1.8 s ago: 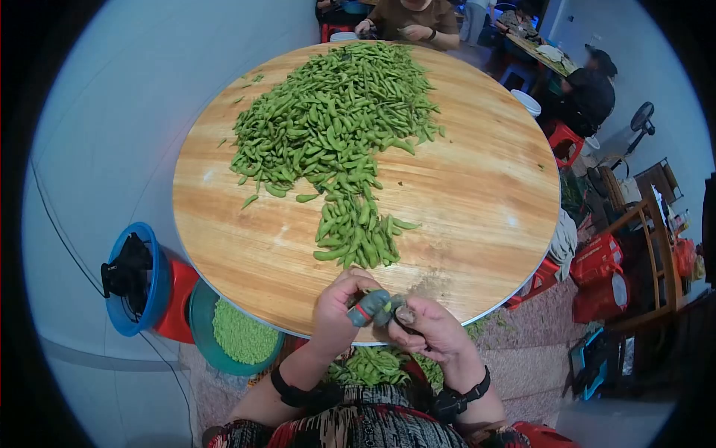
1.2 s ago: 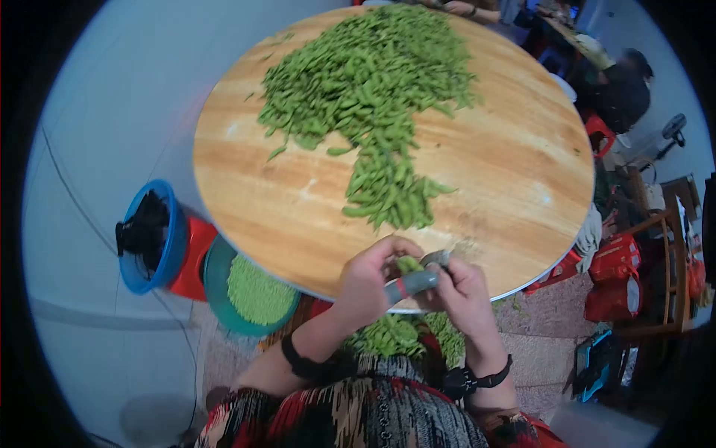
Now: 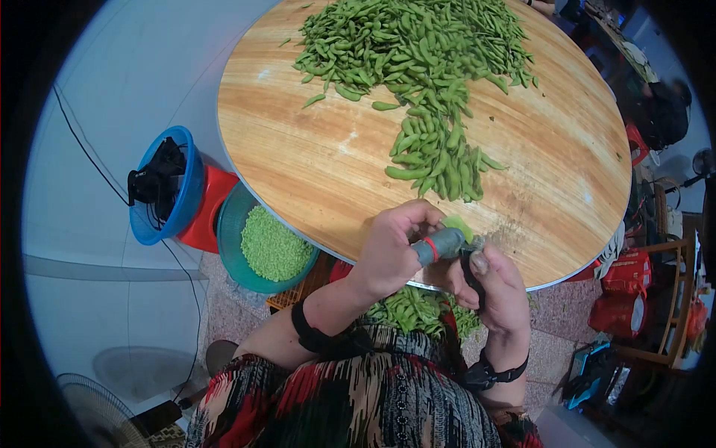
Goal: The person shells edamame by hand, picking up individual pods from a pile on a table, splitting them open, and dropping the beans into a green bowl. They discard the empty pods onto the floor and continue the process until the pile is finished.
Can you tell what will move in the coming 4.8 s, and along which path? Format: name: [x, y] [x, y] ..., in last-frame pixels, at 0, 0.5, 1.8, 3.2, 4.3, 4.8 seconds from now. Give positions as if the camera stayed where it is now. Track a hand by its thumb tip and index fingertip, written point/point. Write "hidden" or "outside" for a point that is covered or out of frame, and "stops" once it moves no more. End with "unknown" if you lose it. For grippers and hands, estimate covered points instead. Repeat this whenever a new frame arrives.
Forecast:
green edamame pod: [458, 226] [466, 249] hidden hidden hidden hidden
green edamame pod: hidden hidden [481, 215] [458, 214] [470, 251] [461, 260]
left hand: [451, 242]/[450, 236] [453, 265]/[461, 257] [470, 232]/[471, 209] [466, 244]/[473, 212] [464, 256]/[480, 213] [457, 257]/[466, 246]
right hand: [476, 257]/[459, 265] [468, 269]/[448, 266] [500, 224]/[488, 230] [475, 238]/[467, 246] [479, 235]/[481, 219] [483, 248]/[490, 235]

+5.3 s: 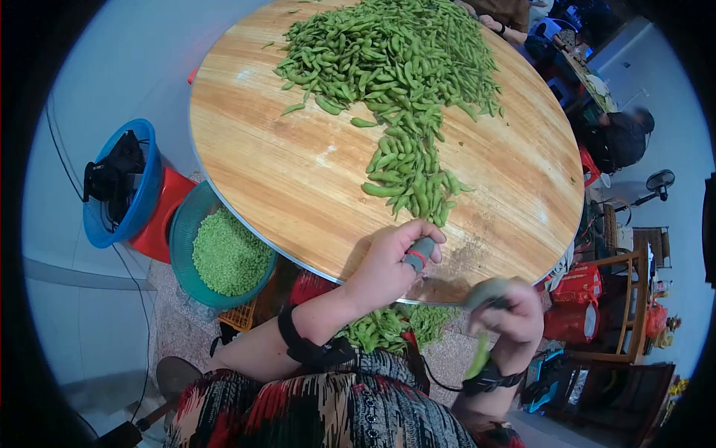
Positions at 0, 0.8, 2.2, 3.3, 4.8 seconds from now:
green edamame pod: hidden [456, 260] [437, 250] [450, 264] hidden
left hand: [431, 259]/[443, 246] [444, 265]/[453, 250] [446, 273]/[444, 263] [443, 280]/[463, 249] [418, 235]/[423, 229]
right hand: [483, 319]/[472, 300] [462, 266]/[451, 267] [445, 276]/[433, 273] [454, 267]/[451, 262] [442, 231]/[450, 221]

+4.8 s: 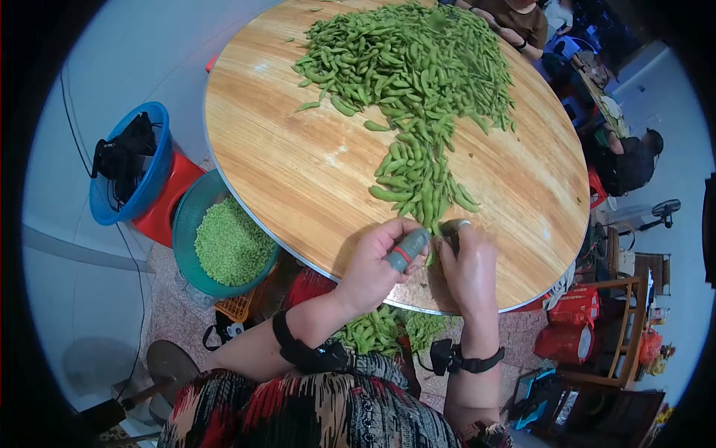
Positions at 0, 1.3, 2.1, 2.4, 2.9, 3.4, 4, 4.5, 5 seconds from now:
green edamame pod: [436, 227] [437, 259] [446, 289] hidden hidden hidden hidden hidden hidden
green edamame pod: hidden [451, 220] [451, 220] [451, 220] [446, 261] [439, 254] [442, 255] [437, 256] [439, 286]
handful of shelled beans: hidden [413, 262] [429, 267] [425, 267] [419, 266] [408, 255] [408, 255] [412, 260] [415, 268]
left hand: [420, 241]/[426, 236] [438, 274]/[437, 263] [438, 285]/[447, 273] [429, 246]/[429, 242] [441, 278]/[454, 251] [440, 265]/[442, 257] [438, 263]/[435, 259] [432, 271]/[436, 260] [430, 273]/[449, 256]
right hand: [445, 240]/[453, 231] [447, 274]/[439, 277] [460, 266]/[459, 255] [459, 255]/[460, 245] [456, 259]/[449, 263] [442, 270]/[437, 270] [450, 277]/[440, 287] [451, 270]/[441, 271] [460, 232]/[466, 228]

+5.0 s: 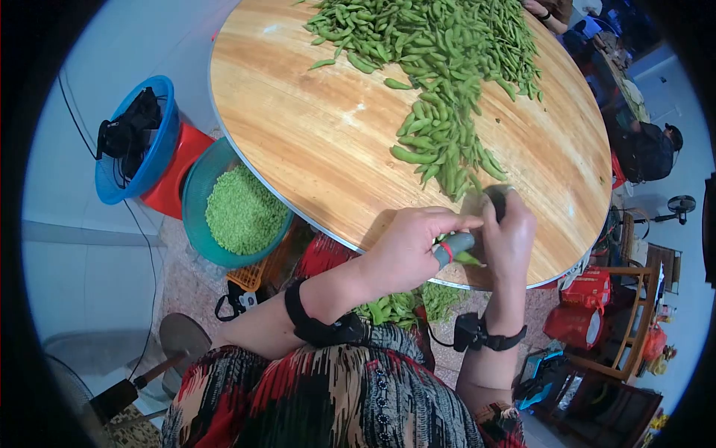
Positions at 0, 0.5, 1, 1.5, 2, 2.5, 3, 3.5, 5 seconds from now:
green edamame pod: [475, 185] [477, 218] [473, 247] [471, 230] [468, 237] hidden hidden hidden hidden
handful of shelled beans: [441, 237] [438, 217] [441, 223] [444, 229] [446, 249] [431, 218] [438, 239] [427, 227] hidden
left hand: [457, 244]/[477, 226] [470, 231]/[474, 219] [472, 234]/[474, 237] [470, 246]/[472, 232] [452, 256]/[483, 215] [453, 241]/[454, 215] [459, 253]/[455, 231] [444, 235]/[458, 229] [449, 202]/[451, 204]
right hand: [488, 201]/[494, 197] [507, 237]/[482, 246] [483, 246]/[474, 255] [484, 248]/[471, 249] [477, 239]/[481, 222] [490, 230]/[484, 220] [471, 242]/[471, 241] [473, 231]/[475, 229] [463, 231]/[442, 246]

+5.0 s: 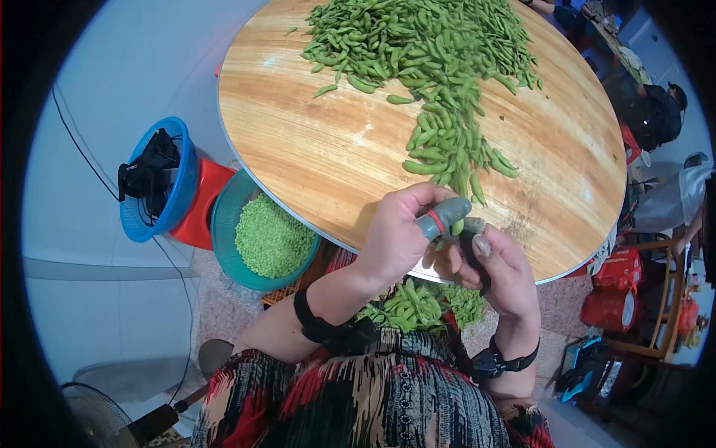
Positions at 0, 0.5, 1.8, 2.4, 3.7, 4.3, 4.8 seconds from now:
green edamame pod: [458, 226] [433, 229] hidden hidden hidden hidden hidden
green edamame pod: hidden hidden hidden hidden [453, 197] [458, 210] [472, 219]
handful of shelled beans: hidden hidden hidden [474, 217] [425, 206] [437, 212] hidden
left hand: [459, 210]/[461, 211] [438, 211]/[440, 222] [440, 216]/[438, 208] [489, 242]/[503, 211] [456, 204]/[452, 208] [466, 225]/[468, 212] [462, 236]/[493, 196]
right hand: [476, 236]/[458, 252] [450, 230]/[440, 238] [472, 285]/[469, 266] [500, 216]/[495, 217] [477, 228]/[463, 243] [473, 226]/[464, 229] [484, 211]/[488, 195]

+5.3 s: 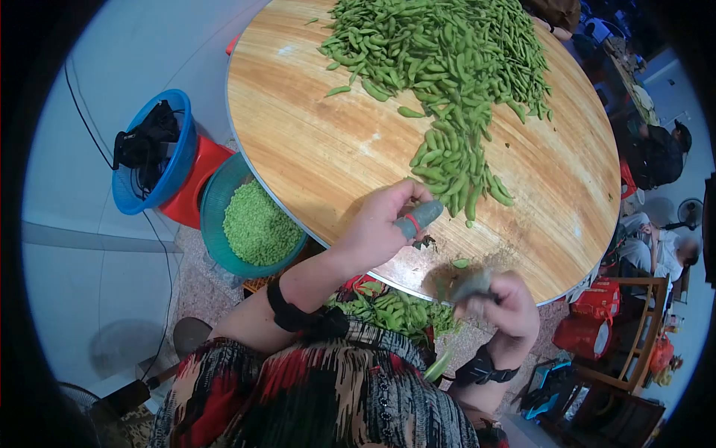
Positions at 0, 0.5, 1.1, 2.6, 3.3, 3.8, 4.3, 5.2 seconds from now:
green edamame pod: [471, 205] [466, 237] [459, 229] [465, 252] [446, 239] [434, 231] hidden hidden
green edamame pod: [500, 196] [500, 196] [500, 196] [500, 196] [500, 196] [497, 196] [489, 213] [464, 226]
handful of shelled beans: hidden hidden [430, 220] hidden hidden hidden [437, 268] [436, 225]
left hand: [434, 214]/[433, 209] [458, 234]/[468, 227] [465, 230]/[445, 231] [463, 228]/[471, 243] [458, 221]/[462, 219] [437, 224]/[456, 219] [462, 281]/[485, 257] [463, 231]/[462, 223]
right hand: [468, 305]/[463, 299] [470, 246]/[463, 244] [481, 249]/[464, 266] [471, 269]/[455, 262] [452, 240]/[458, 250] [500, 211]/[503, 206] [498, 228]/[499, 225] [477, 249]/[461, 255]

